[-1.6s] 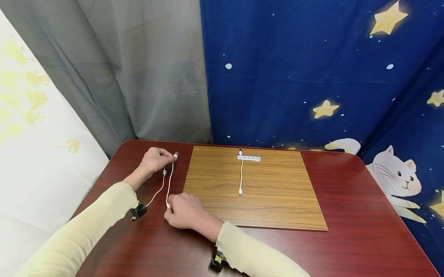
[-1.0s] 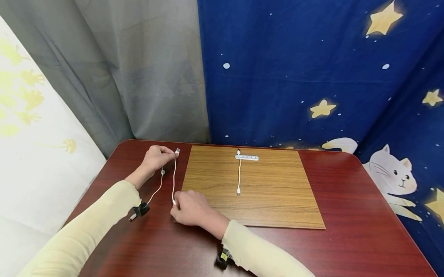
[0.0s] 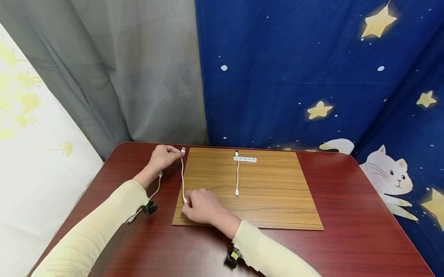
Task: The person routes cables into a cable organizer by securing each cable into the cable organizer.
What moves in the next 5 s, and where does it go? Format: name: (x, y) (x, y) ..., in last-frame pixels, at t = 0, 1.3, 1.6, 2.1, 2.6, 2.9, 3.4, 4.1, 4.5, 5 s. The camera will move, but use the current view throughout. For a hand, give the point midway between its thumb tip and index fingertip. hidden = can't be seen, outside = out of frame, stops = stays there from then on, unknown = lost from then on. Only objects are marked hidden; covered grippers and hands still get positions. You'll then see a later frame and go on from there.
short white USB cable: (182, 175) (197, 171) (199, 170) (202, 170) (203, 169) (206, 169) (212, 168) (219, 169) (221, 168) (224, 167)
left hand: (177, 155) (190, 150) (193, 150) (196, 149) (197, 148) (199, 148) (206, 148) (214, 147) (217, 147) (220, 147)
right hand: (185, 207) (200, 202) (203, 201) (206, 201) (207, 201) (212, 200) (217, 199) (219, 200) (222, 200) (224, 200)

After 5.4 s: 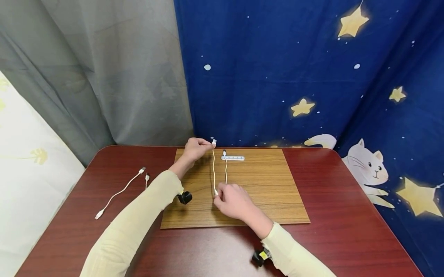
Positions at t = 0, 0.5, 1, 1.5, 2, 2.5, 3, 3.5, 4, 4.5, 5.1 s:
short white USB cable: (214, 168) (214, 168) (218, 167) (221, 167) (223, 167) (227, 167) (227, 168) (228, 170) (229, 171) stops
left hand: (209, 147) (210, 147) (214, 146) (217, 147) (219, 147) (222, 147) (223, 148) (224, 149) (225, 151) stops
right hand: (215, 199) (215, 199) (218, 198) (220, 198) (222, 197) (224, 196) (227, 195) stops

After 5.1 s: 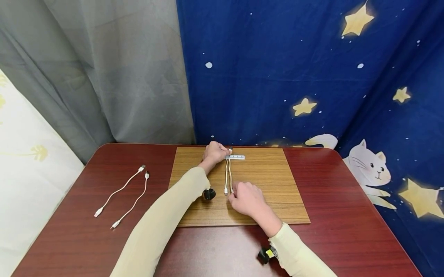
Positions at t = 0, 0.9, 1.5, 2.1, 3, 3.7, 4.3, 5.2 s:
left hand: (226, 154) (226, 154) (225, 154) (225, 154) (224, 147) (211, 150) (194, 156) (154, 165)
right hand: (230, 197) (232, 196) (229, 196) (227, 195) (226, 195) (218, 193) (205, 198) (185, 207)

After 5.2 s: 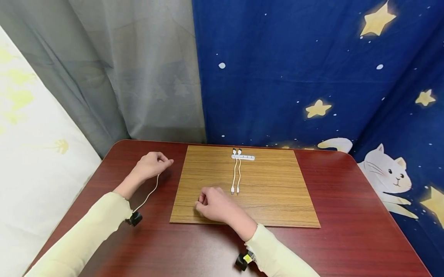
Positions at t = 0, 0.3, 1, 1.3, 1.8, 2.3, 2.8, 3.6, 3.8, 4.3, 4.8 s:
left hand: (165, 163) (158, 167) (147, 171) (146, 172) (148, 171) (147, 170) (150, 169) (152, 170) (152, 170) (150, 170) (149, 167)
right hand: (195, 205) (186, 209) (160, 217) (150, 221) (137, 225) (127, 225) (122, 222) (130, 220) stops

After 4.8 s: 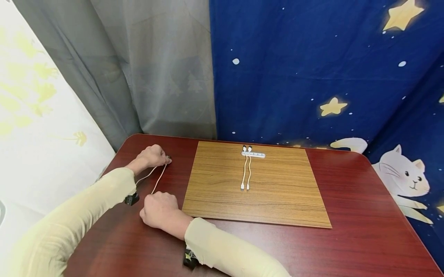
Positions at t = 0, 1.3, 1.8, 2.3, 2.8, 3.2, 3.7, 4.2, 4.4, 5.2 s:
short white USB cable: (156, 184) (165, 176) (171, 173) (178, 168) (187, 166) (192, 165) (196, 164) (202, 163) (204, 163) (214, 163)
left hand: (160, 162) (162, 157) (165, 154) (171, 150) (180, 146) (185, 144) (188, 143) (192, 143) (195, 143) (207, 141)
right hand: (144, 214) (162, 204) (174, 200) (181, 196) (190, 195) (197, 194) (201, 193) (209, 192) (211, 191) (217, 192)

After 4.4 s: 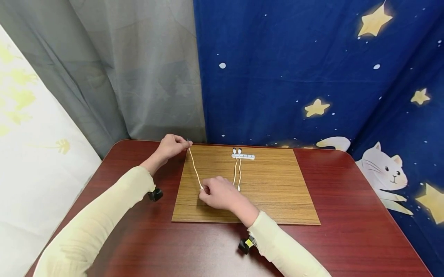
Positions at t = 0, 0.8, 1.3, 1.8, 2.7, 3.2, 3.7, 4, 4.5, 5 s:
short white USB cable: (194, 165) (204, 166) (207, 166) (211, 165) (217, 165) (218, 165) (219, 165) (218, 165) (222, 164) (223, 164)
left hand: (185, 146) (197, 144) (200, 144) (205, 144) (210, 144) (212, 146) (212, 145) (213, 145) (217, 144) (218, 145)
right hand: (202, 194) (207, 194) (210, 195) (214, 195) (220, 193) (223, 195) (223, 195) (222, 195) (225, 195) (226, 195)

